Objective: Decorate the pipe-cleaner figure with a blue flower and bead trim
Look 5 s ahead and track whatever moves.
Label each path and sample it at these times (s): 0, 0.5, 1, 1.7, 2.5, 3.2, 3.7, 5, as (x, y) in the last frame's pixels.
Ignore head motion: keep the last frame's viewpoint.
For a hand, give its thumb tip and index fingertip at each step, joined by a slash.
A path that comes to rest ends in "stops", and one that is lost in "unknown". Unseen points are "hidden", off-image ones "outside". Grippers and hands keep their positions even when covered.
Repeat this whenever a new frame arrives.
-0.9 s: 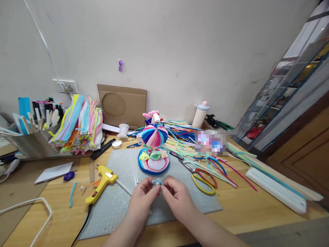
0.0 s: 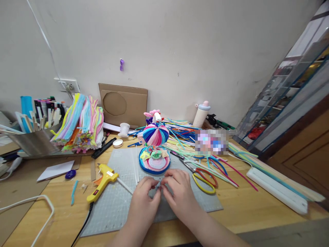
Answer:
small light-blue pipe-cleaner flower: (158, 185) (159, 178) (163, 178) (161, 178) (160, 178) (160, 175) (160, 176) (162, 178)
left hand: (159, 189)/(161, 187) (163, 178)/(160, 180) (163, 172)/(160, 172) (162, 175)/(160, 175) (161, 176)/(156, 178) (164, 177)/(160, 175) (165, 178)/(162, 176) (162, 175)/(160, 175)
right hand: (165, 186)/(162, 186) (172, 165)/(171, 166) (163, 169)/(165, 175) (161, 173)/(162, 178) (162, 174)/(162, 178) (161, 176)/(160, 180) (163, 175)/(162, 179) (162, 175)/(163, 179)

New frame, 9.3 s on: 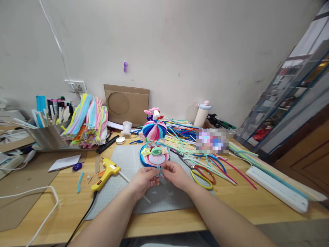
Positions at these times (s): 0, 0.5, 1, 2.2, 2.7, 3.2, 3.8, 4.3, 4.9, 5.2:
small light-blue pipe-cleaner flower: (160, 172) (160, 171) (160, 174) (161, 173) (159, 169) (160, 167) (160, 165) (160, 168) stops
left hand: (162, 171)/(161, 173) (164, 172)/(159, 174) (161, 171)/(160, 172) (162, 171)/(161, 173) (161, 168)/(158, 166) (183, 195)/(185, 196) (162, 164)/(158, 164) (162, 167)/(159, 168) stops

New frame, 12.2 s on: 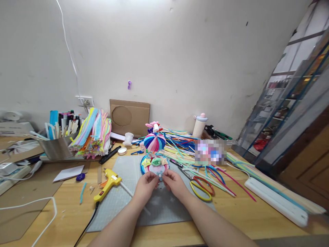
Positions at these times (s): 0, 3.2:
small light-blue pipe-cleaner flower: (160, 176) (173, 187)
left hand: (161, 176)/(157, 179) (109, 194)/(116, 194)
right hand: (161, 175)/(164, 180) (177, 183)/(177, 184)

